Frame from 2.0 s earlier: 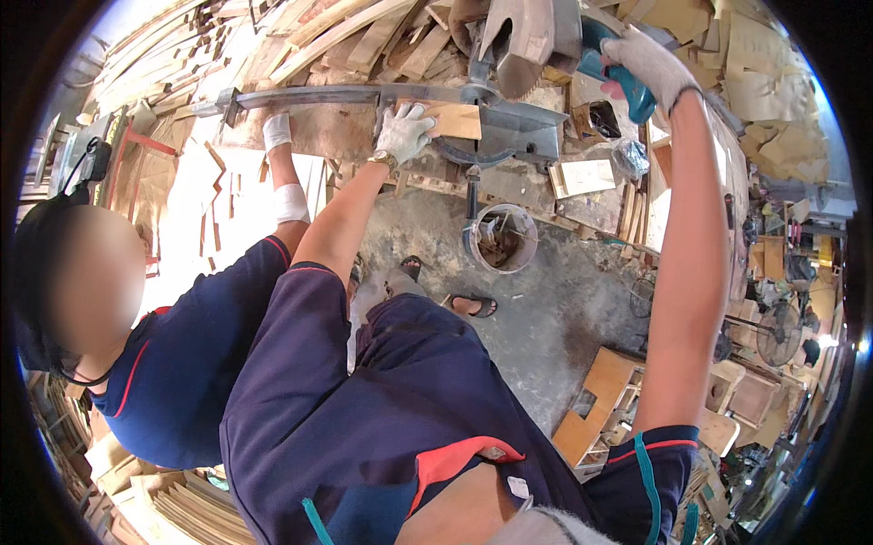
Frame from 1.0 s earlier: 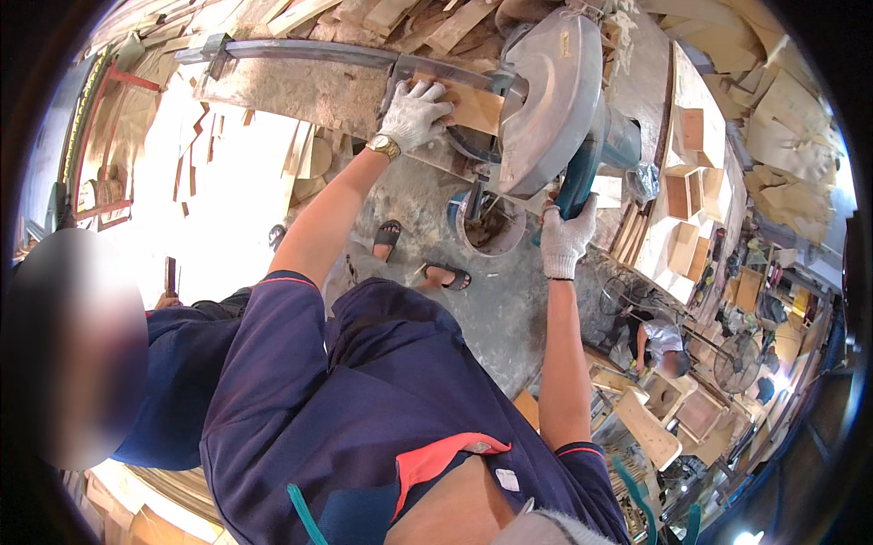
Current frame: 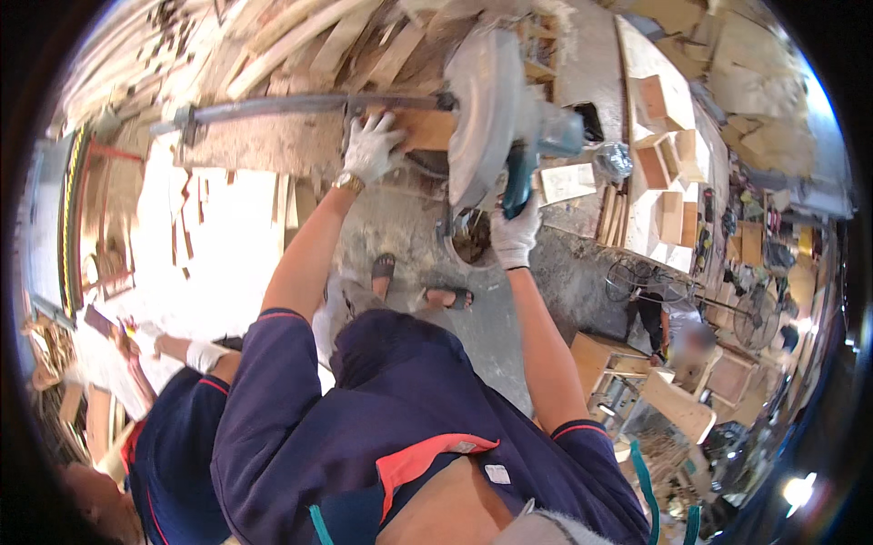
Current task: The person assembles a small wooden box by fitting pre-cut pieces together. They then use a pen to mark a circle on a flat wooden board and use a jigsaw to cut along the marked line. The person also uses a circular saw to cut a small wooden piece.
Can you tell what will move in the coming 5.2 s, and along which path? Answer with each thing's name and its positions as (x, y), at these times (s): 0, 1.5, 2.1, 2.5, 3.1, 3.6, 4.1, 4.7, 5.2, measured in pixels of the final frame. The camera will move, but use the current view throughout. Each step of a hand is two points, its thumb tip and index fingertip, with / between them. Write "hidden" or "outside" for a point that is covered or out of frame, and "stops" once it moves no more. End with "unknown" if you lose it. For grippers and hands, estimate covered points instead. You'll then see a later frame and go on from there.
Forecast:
small brown plywood panel: (423, 129) (620, 371) (671, 293) (693, 268) (704, 253) (678, 253) (651, 254) (647, 252) (654, 253)
teal and silver miter saw: (498, 120) (579, 65) stops
left hand: (405, 150)/(403, 134) (461, 161)/(458, 158) (662, 262)/(655, 254) (698, 256)/(691, 249) (703, 259)/(698, 252) (677, 252)/(670, 245) (648, 252)/(642, 245) (641, 251)/(632, 243) (652, 266)/(660, 246)
right hand: (504, 204)/(523, 185) (648, 369)/(642, 363) (692, 271)/(681, 270) (715, 253)/(706, 252) (715, 249)/(712, 249) (685, 256)/(677, 250) (661, 256)/(656, 254) stops

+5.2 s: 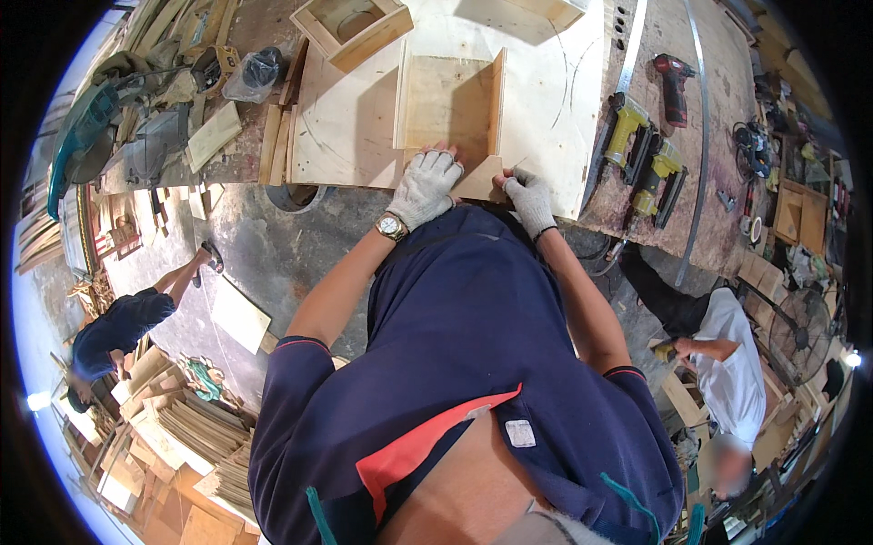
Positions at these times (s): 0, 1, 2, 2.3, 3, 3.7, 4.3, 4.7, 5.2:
small brown plywood panel: (471, 177) (472, 176) (473, 177) (478, 178) (479, 178) (452, 177) (455, 175) (463, 177) (473, 177)
blue and silver pen: hidden hidden hidden (534, 123) (566, 127) (514, 159) (524, 153) stops
left hand: (454, 201)/(462, 161) (462, 199)/(462, 168) (467, 204)/(460, 165) (475, 174)/(468, 151) (468, 198)/(466, 174) (408, 168)/(396, 158) (417, 176)/(402, 161) (448, 196)/(440, 154) (456, 197)/(459, 148)

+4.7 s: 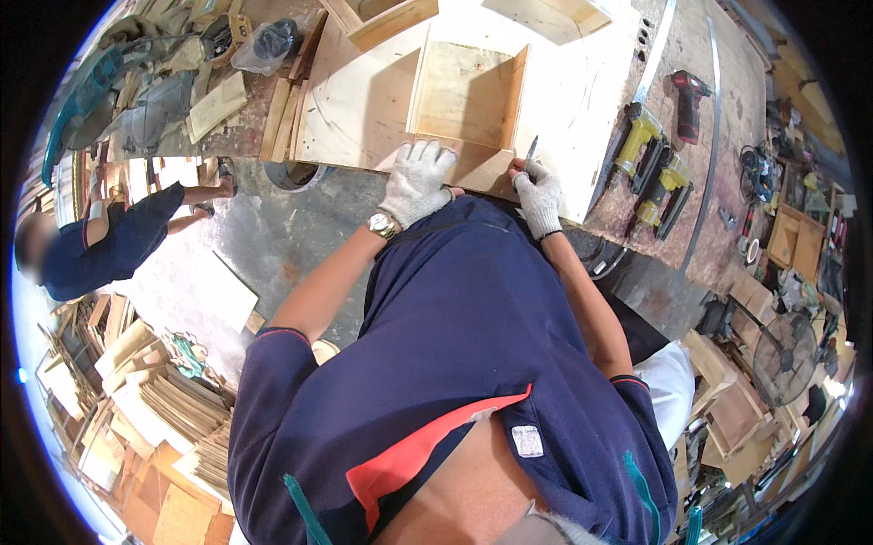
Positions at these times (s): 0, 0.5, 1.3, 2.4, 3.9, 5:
small brown plywood panel: (472, 169) (481, 170) (487, 170) (489, 173) (484, 155) (486, 155)
blue and silver pen: (531, 150) (529, 151) (531, 151) (538, 163) (491, 115) (489, 111)
left hand: (455, 187)/(451, 144) (462, 189)/(471, 140) (470, 193)/(472, 149) (469, 193)/(473, 148) (475, 187)/(474, 148) (475, 185)/(474, 147)
right hand: (512, 171)/(513, 164) (512, 174)/(514, 163) (516, 175)/(517, 162) (531, 166)/(528, 154) (488, 125)/(501, 125) (486, 120)/(499, 122)

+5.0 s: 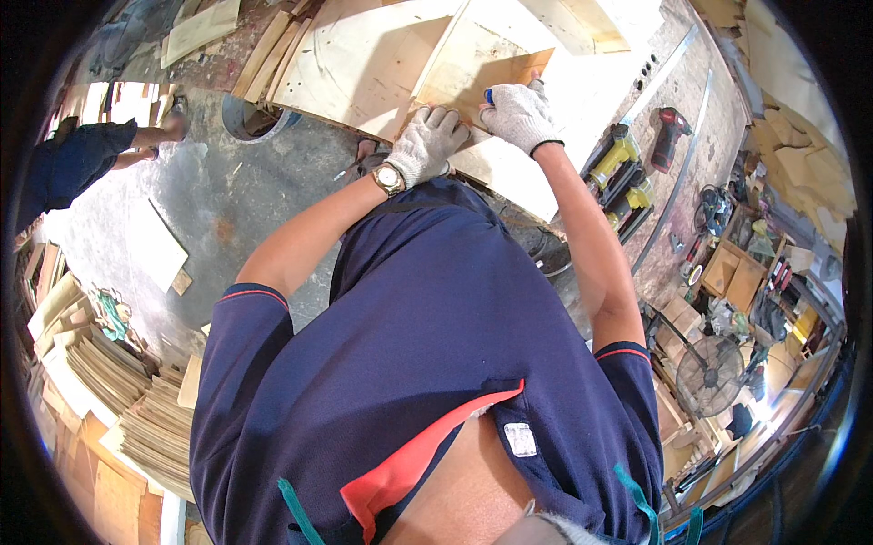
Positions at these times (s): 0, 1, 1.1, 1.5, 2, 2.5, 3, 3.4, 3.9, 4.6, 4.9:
small brown plywood panel: (472, 139) (486, 167) (487, 166) (490, 164) (327, 327) (208, 337) (232, 295) (189, 273) (158, 224) (136, 101) (126, 54)
pale wooden board: (201, 30) (201, 30) (201, 30) (201, 30) (201, 30) (201, 30) (201, 30) (222, 24) (146, 40) (136, 27) (135, 25)
blue and silver pen: (490, 97) (606, 192) (590, 195) (562, 234) (334, 142) (187, 208) (195, 191) (179, 189) (154, 161) (141, 83) (141, 57)
left hand: (452, 166)/(462, 128) (456, 164)/(483, 126) (455, 167)/(482, 126) (425, 118)/(449, 82) (313, 67)/(329, 73) (177, 169)/(186, 175) (164, 175)/(169, 147) (205, 57)/(207, 22) (140, 73)/(140, 42) (131, 44)/(129, 35) (115, 45)/(120, 33)
right hand: (486, 105)/(496, 110) (596, 160)/(589, 153) (581, 170)/(577, 163) (553, 217)/(546, 214) (378, 184)/(335, 207) (213, 225)/(196, 250) (229, 209)/(201, 234) (201, 214)/(176, 218) (171, 177)/(149, 181) (143, 92)/(156, 95) (137, 32)/(145, 41)

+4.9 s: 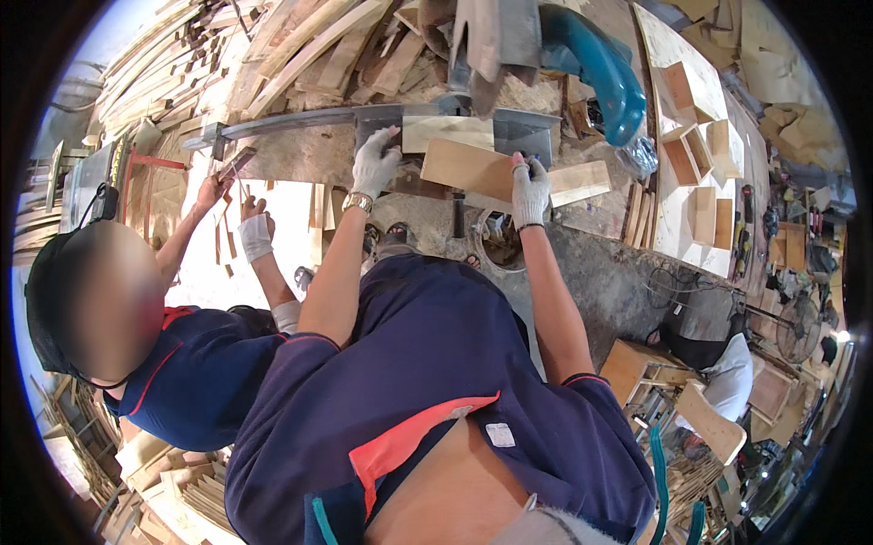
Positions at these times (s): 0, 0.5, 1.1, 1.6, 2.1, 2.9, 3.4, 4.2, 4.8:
small brown plywood panel: (468, 169) (448, 149) (449, 142) (458, 132) stops
blue and silver pen: (538, 189) (515, 131) (511, 134) (515, 140) (516, 141) (516, 141) (675, 161) hidden hidden
left hand: (402, 144)/(395, 128) (406, 156)/(397, 139) (418, 168)/(410, 145) (424, 153)/(418, 143) (423, 154)/(419, 142) (433, 153)/(421, 132) stops
right hand: (517, 152)/(516, 167) (497, 141)/(495, 148) (481, 167)/(495, 142) (492, 157)/(499, 134) (493, 157)/(495, 137) (494, 158)/(495, 136) (645, 159)/(648, 148) (679, 185)/(680, 183) (558, 144)/(556, 144)

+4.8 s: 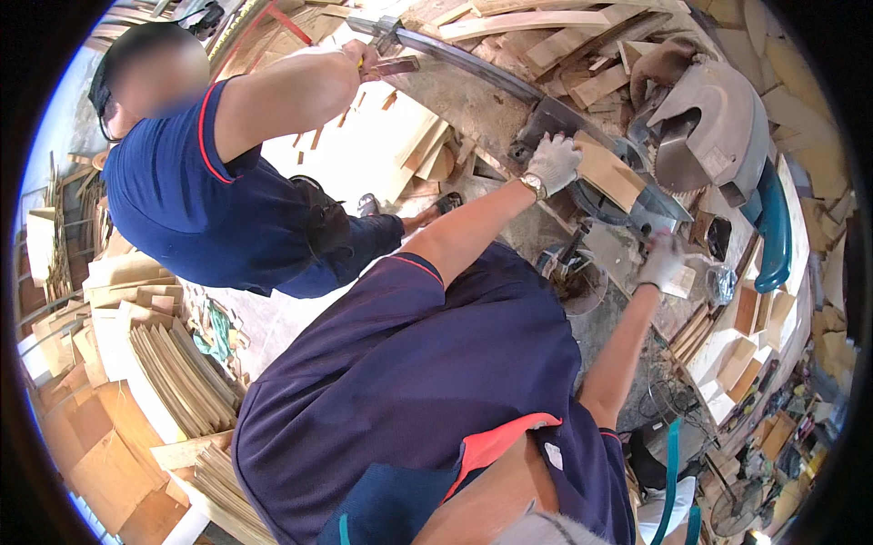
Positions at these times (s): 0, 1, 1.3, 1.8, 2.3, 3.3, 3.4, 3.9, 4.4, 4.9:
right hand: (672, 235)/(670, 234) (628, 204)/(629, 203) (630, 204)/(630, 203) (631, 203)/(630, 204) (630, 204)/(630, 205) (630, 204)/(629, 204) (630, 204)/(629, 204) (621, 206)/(625, 203) stops

